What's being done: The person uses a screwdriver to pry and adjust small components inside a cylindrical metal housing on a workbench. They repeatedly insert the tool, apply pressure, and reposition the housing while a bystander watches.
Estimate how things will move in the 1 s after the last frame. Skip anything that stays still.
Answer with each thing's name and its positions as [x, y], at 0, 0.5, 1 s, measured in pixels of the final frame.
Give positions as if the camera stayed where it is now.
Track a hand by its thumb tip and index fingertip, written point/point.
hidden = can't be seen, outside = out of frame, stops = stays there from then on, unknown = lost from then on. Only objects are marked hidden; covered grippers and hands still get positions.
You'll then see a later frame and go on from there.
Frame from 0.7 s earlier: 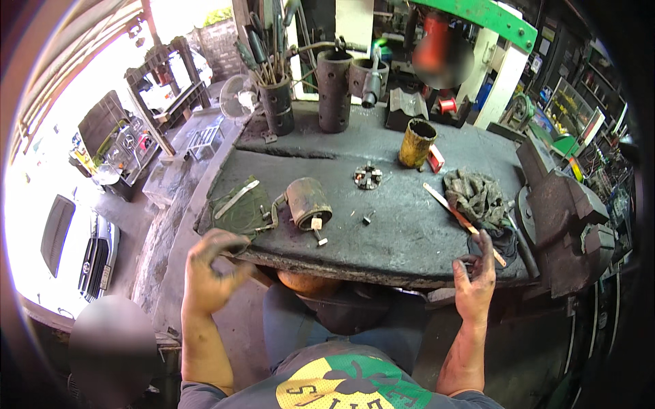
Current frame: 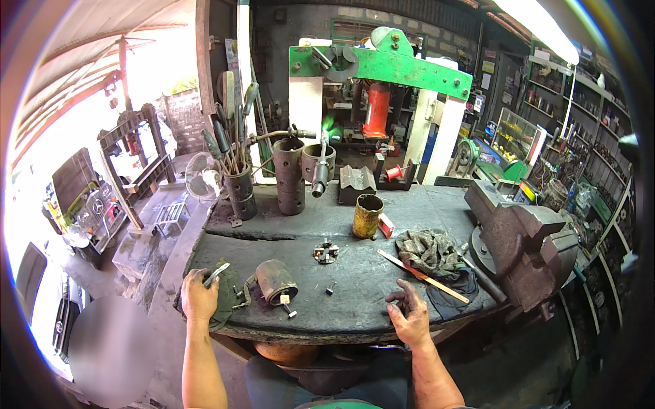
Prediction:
right hand: [387, 307]/[397, 282] [386, 309]/[395, 285] [391, 277]/[386, 267]

